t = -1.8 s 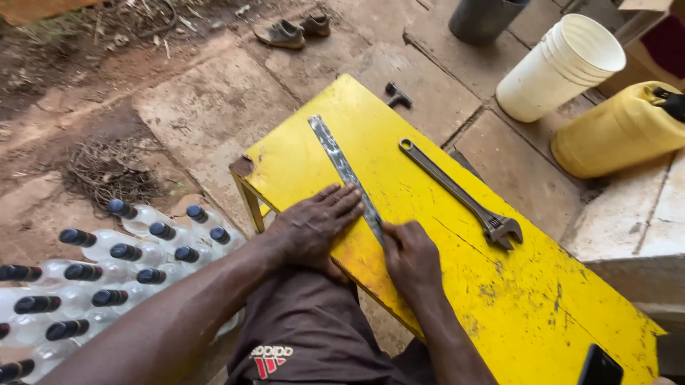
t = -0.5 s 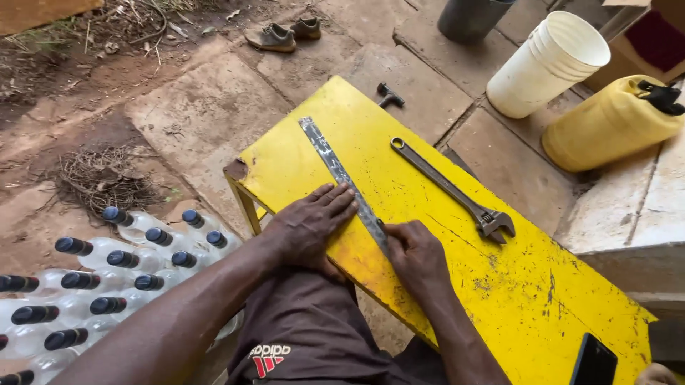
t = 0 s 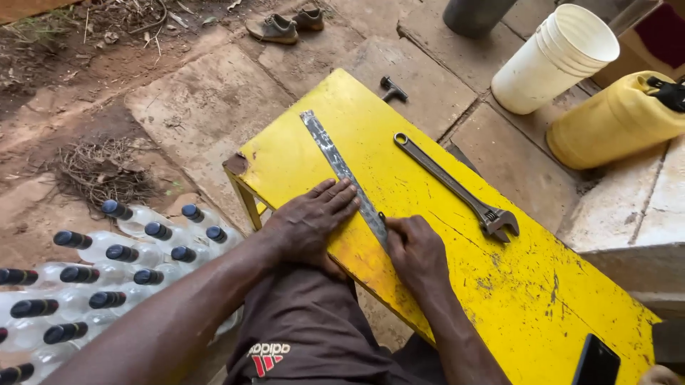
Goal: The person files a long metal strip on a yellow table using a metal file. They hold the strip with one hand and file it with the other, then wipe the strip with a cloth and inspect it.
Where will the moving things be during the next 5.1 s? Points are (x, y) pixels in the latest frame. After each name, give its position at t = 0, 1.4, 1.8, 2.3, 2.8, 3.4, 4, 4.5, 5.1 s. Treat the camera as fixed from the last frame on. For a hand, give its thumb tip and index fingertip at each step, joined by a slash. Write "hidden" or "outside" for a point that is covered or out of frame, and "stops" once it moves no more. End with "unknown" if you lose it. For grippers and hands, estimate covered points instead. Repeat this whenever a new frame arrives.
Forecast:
long metal strip: (367, 212) (385, 236) (391, 247) (379, 233) (378, 233) (378, 235) (377, 234) stops
thin metal file blade: (383, 218) (485, 337) (469, 366) (403, 256) hidden hidden hidden hidden (389, 238)
left hand: (344, 287)/(359, 202) (349, 288)/(365, 201) (383, 218)/(360, 206) (387, 167)/(345, 134) (392, 170)/(353, 134) (393, 173)/(354, 142) (393, 171)/(353, 136) (394, 170)/(353, 133) (394, 171)/(355, 140)
right hand: (391, 231)/(386, 223) (482, 299)/(484, 279) (458, 325)/(447, 304) (403, 269)/(402, 252) (403, 271)/(399, 253) (409, 276)/(400, 265) (405, 278)/(400, 263) (391, 252)/(388, 237) (398, 250)/(390, 239)

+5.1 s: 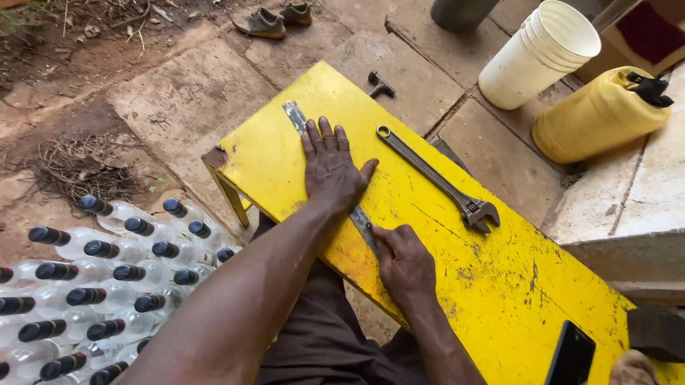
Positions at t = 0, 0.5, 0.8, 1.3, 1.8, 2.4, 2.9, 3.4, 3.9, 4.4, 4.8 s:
thin metal file blade: (371, 228) hidden hidden hidden hidden hidden hidden hidden (376, 228) (450, 291) (450, 289)
right hand: (381, 239)/(373, 229) (379, 253)/(371, 245) (381, 252)/(375, 246) (379, 238)/(373, 228) (379, 235)/(374, 228) (377, 238)/(373, 226) (385, 264)/(382, 250) (367, 234)/(360, 225) (385, 240)/(379, 229) (389, 234)/(378, 228) (395, 238)/(381, 231)

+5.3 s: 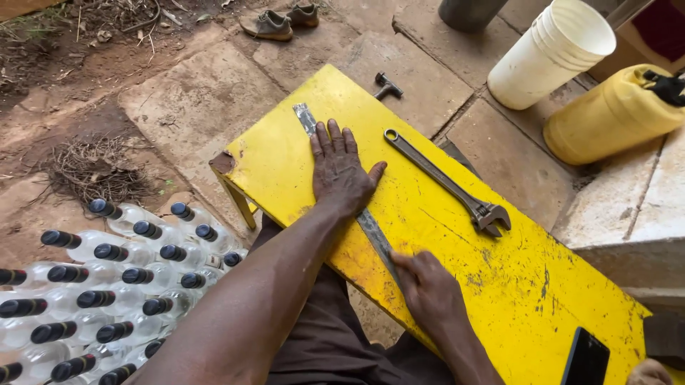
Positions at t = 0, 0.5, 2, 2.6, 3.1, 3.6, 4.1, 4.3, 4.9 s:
long metal strip: (370, 226) (368, 226) (368, 224) (367, 222) (394, 259) (389, 272) (349, 235) (356, 231) (330, 263)
thin metal file blade: hidden hidden hidden hidden outside outside (508, 369) (488, 343) (433, 295)
left hand: (386, 164)/(345, 126) (385, 163)/(344, 125) (384, 162)/(345, 131) (382, 157)/(344, 122) (391, 196)/(396, 174) (384, 276)/(384, 253) (352, 239)/(364, 240) (360, 231)/(359, 219) (379, 257)/(370, 255)
right hand: (398, 269)/(392, 254) (387, 257)/(384, 245) (396, 262)/(386, 250) (381, 254)/(377, 245) (551, 352)/(551, 334) (545, 361)/(534, 340) (512, 353)/(511, 325) (486, 330)/(480, 306) (431, 293)/(432, 277)

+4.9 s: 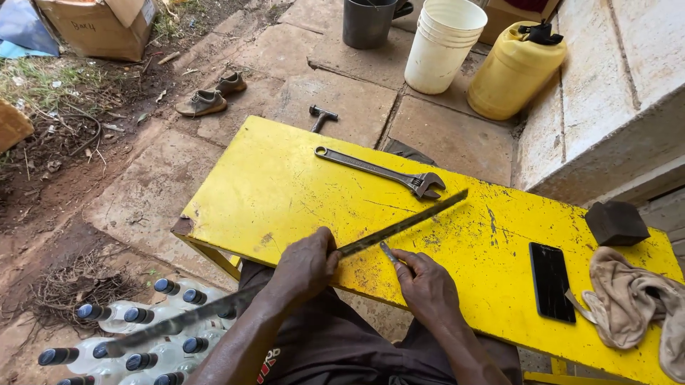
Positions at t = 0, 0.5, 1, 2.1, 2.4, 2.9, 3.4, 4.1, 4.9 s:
long metal strip: (300, 273) (331, 289) (324, 280) (328, 268) (330, 267) stops
thin metal file blade: (398, 266) (426, 264) (350, 250) (390, 313) (387, 318) (388, 309) (382, 312) (345, 261) (346, 260)
left hand: (339, 252)/(332, 253) (342, 291)/(339, 266) (329, 283)/(329, 258) (333, 274)/(330, 248) (332, 276)/(329, 250) (334, 275)/(329, 250) (334, 274)/(327, 248) (336, 276)/(330, 251) (337, 277)/(332, 249)
right hand: (395, 265)/(393, 252) (425, 267)/(424, 246) (357, 259)/(350, 243) (355, 258)/(353, 240) (353, 267)/(349, 248) (353, 255)/(351, 237) (356, 267)/(350, 248) (350, 277)/(346, 258) (352, 276)/(347, 258)

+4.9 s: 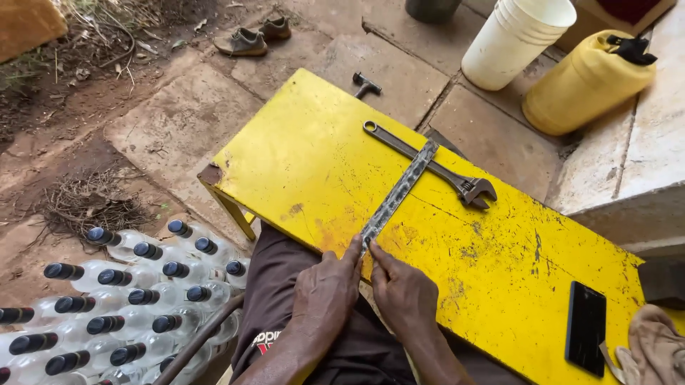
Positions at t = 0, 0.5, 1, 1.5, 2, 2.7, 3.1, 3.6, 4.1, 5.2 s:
thin metal file blade: (371, 248) (407, 321) (413, 311) (404, 305) (372, 233) (407, 294) (400, 299) (411, 269) (491, 293) (556, 310)
left hand: (360, 263)/(360, 233) (360, 262)/(357, 230) (361, 259)/(360, 228) (360, 260)/(357, 230) (362, 260)/(361, 229) (360, 259)/(354, 231) (361, 261)/(357, 230) (358, 260)/(355, 227) (347, 258)/(340, 244) unknown
right hand: (375, 266)/(373, 245) (379, 253)/(377, 234) (390, 227)/(390, 210) (376, 235)/(374, 218) (369, 257)/(368, 235) (377, 233)/(371, 213) (379, 228)/(376, 208) (385, 201)/(383, 184) (468, 246)/(487, 225) (442, 291)/(468, 264)

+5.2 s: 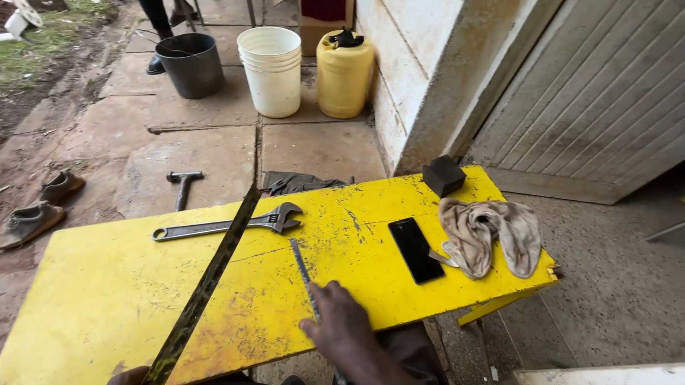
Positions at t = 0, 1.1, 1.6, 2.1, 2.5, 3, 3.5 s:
long metal strip: hidden hidden hidden hidden (185, 249) (157, 270) (174, 305)
thin metal file blade: (312, 299) (422, 244) (398, 238) stops
adjustable wrench: (228, 226) (228, 226) (228, 226) (228, 226) (228, 226) (233, 229) (224, 252)
beige cloth rag: (489, 234) (489, 234) (493, 234) (418, 175) (371, 191) stops
right hand: (301, 324)/(310, 283) (415, 254)/(412, 238) (472, 224)/(513, 205) (426, 156)/(431, 161) (346, 199)/(372, 172) (347, 201)/(372, 187) (346, 199)/(372, 185)

